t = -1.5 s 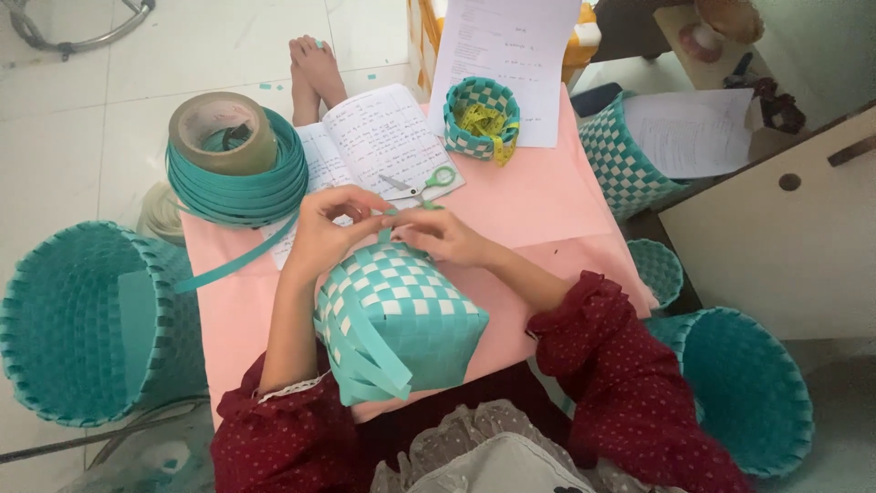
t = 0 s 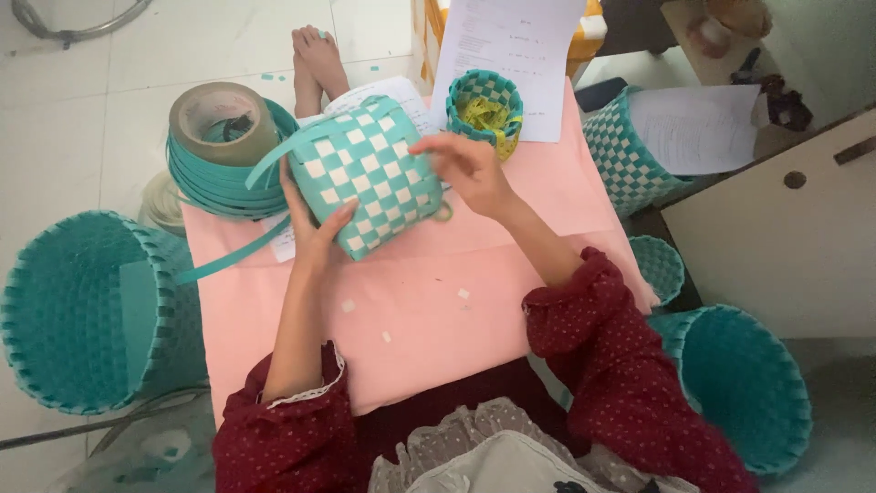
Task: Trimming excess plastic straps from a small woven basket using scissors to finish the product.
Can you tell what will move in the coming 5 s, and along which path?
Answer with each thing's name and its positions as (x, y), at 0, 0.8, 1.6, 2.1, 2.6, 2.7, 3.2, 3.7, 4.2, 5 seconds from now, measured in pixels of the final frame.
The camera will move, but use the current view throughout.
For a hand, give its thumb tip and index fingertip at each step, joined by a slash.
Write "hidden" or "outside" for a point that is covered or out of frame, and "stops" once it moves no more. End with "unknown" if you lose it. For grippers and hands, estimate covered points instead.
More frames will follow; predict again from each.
teal and white checkered woven basket with loose straps: (365, 174) (376, 180) (377, 177) (375, 179) (375, 179) (373, 179) (373, 178) (377, 182) stops
left hand: (357, 196)/(281, 148) (380, 203)/(293, 155) (380, 197)/(296, 156) (377, 194)/(297, 154) (375, 195)/(297, 155) (372, 194)/(296, 154) (369, 195)/(294, 157) (383, 207)/(300, 148) (385, 228)/(313, 150) (389, 225)/(314, 145)
right hand: (430, 162)/(412, 145) (431, 164)/(439, 172) (426, 165)/(431, 164) (424, 167)/(426, 167) (423, 171)/(422, 169) (423, 172)/(418, 169) (427, 166)/(419, 160) (438, 173)/(440, 182) (434, 187)/(440, 190) (428, 177)/(441, 179)

